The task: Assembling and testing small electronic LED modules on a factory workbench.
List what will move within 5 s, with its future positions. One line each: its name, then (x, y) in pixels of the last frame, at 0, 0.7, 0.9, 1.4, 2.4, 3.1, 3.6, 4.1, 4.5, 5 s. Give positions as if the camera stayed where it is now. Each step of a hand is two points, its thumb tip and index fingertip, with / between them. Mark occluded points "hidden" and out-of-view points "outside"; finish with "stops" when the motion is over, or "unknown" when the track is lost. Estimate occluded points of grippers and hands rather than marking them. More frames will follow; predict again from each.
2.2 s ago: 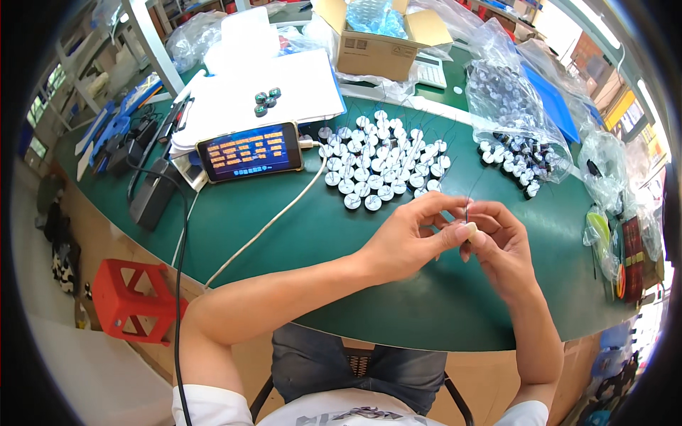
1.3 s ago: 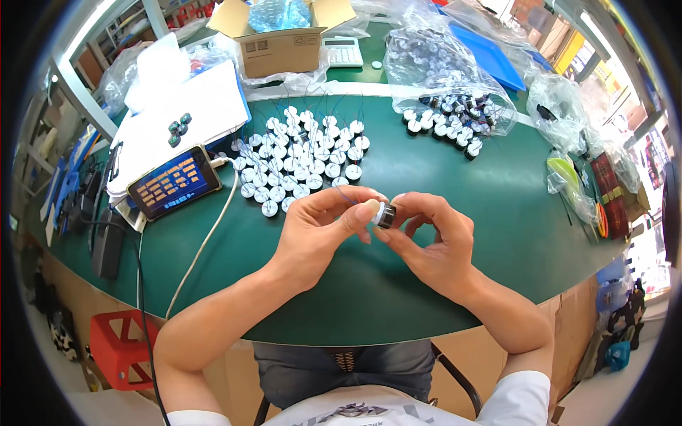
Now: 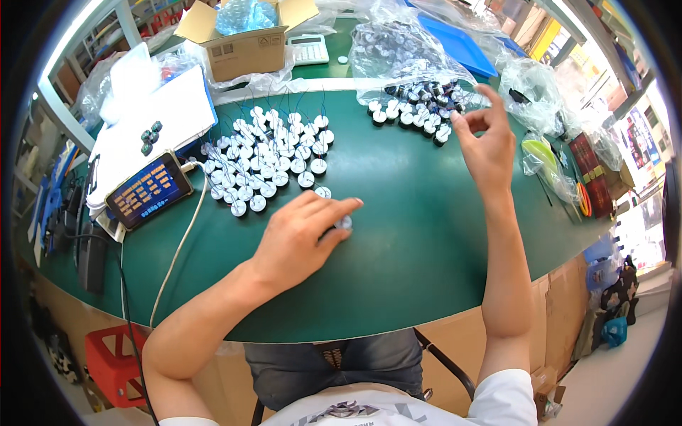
round black and white LED module with wires: (344, 223) (320, 204) stops
round black and white LED module with wires: (441, 136) (432, 126) (373, 192) (355, 213) (350, 200) (351, 203) (357, 207) (357, 209) (358, 214) (349, 209)
left hand: (341, 231)/(355, 201) (364, 249)/(377, 224) (350, 226)/(342, 172) (346, 214)/(341, 170) (327, 198)/(328, 177) (330, 201)/(333, 178) (337, 215)/(344, 190) (338, 209)/(344, 184) (339, 218)/(343, 190) (337, 209)/(340, 183)
right hand: (454, 121)/(473, 93) (424, 137)/(445, 110) (372, 203)/(380, 178) (350, 227)/(348, 199) (355, 217)/(355, 183) (355, 218)/(357, 187) (583, 383)/(581, 69) (604, 338)/(550, 50) (609, 335)/(566, 64) (588, 374)/(523, 54)

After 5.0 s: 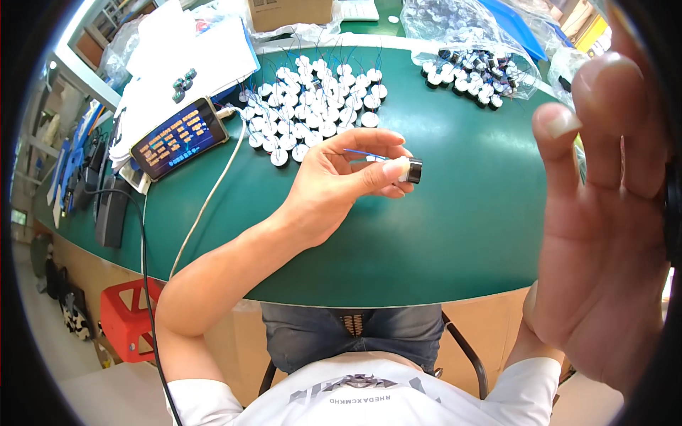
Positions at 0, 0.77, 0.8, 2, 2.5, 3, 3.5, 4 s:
round black and white LED module with wires: (410, 170) (421, 174) (421, 176) (412, 163) (423, 172) (393, 164) (406, 162) (410, 164)
left hand: (402, 168)/(405, 141) (405, 174)/(409, 147) (405, 174)/(409, 147) (410, 156)/(416, 139) (423, 168)/(422, 145) (370, 157)/(367, 137) (378, 158)/(376, 134) (384, 162)/(381, 131)

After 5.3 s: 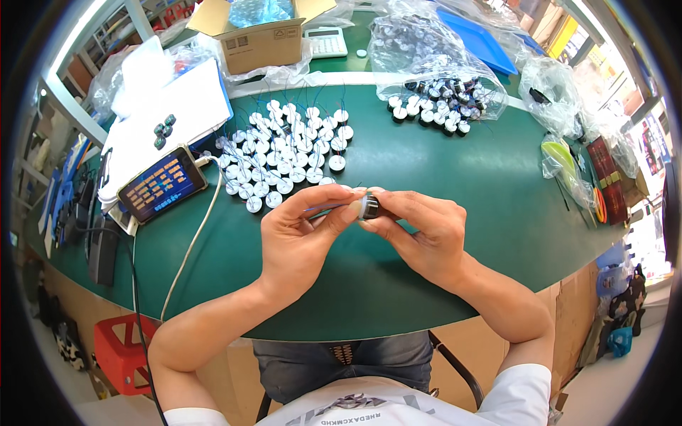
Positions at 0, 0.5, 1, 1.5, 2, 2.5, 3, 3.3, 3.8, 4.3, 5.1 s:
round black and white LED module with wires: (345, 203) (345, 203) (345, 203) (329, 191) (326, 183) stops
round black and white LED module with wires: (369, 207) (366, 201) (374, 189) (342, 176) stops
round black and white LED module with wires: (464, 128) (464, 128) (464, 128) (464, 128) (464, 133) (469, 136) (392, 193) (387, 206) (379, 209) (370, 208) (372, 209)
left hand: (350, 213)/(348, 190) (354, 214)/(349, 173) (387, 278)/(401, 251) (381, 260)/(390, 212) (387, 258)/(392, 221) (393, 252)/(397, 214) (385, 211)/(382, 173) (381, 211)/(378, 177) (377, 213)/(377, 175) (356, 201)/(363, 188) (352, 207)/(355, 193)
right hand: (368, 222)/(376, 195) (367, 214)/(373, 176) (383, 202)/(373, 177) (416, 161)/(421, 139) (445, 131)/(469, 125) (462, 142)/(473, 120) (395, 201)/(393, 180) (383, 222)/(381, 193) (382, 223)/(397, 177) (375, 224)/(379, 187) (376, 220)/(382, 190)

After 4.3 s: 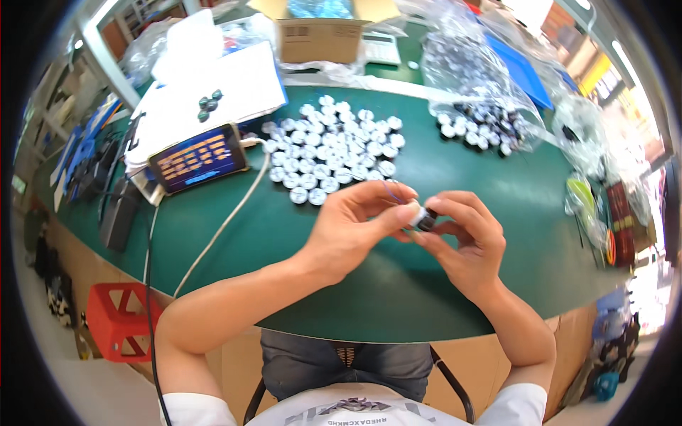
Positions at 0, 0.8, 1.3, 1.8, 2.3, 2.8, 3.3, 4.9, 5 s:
round black and white LED module with wires: (422, 217) (428, 219) (426, 216) (428, 219) (428, 219) (428, 221) (426, 223) (378, 204) (386, 205)
left hand: (409, 209)/(413, 198) (405, 214)/(408, 202) (403, 215)/(404, 199) (404, 222)/(403, 203) (401, 223)/(402, 201) (401, 227)/(402, 205) (404, 228)/(407, 201) (379, 207)/(392, 182) (387, 215)/(402, 186)
right hand: (419, 233)/(430, 199) (421, 230)/(435, 202) (422, 230)/(433, 204) (424, 232)/(435, 211) (427, 231)/(438, 210) (426, 233)/(434, 214) (413, 232)/(425, 204) (469, 180)/(473, 158) (492, 168)/(498, 157)

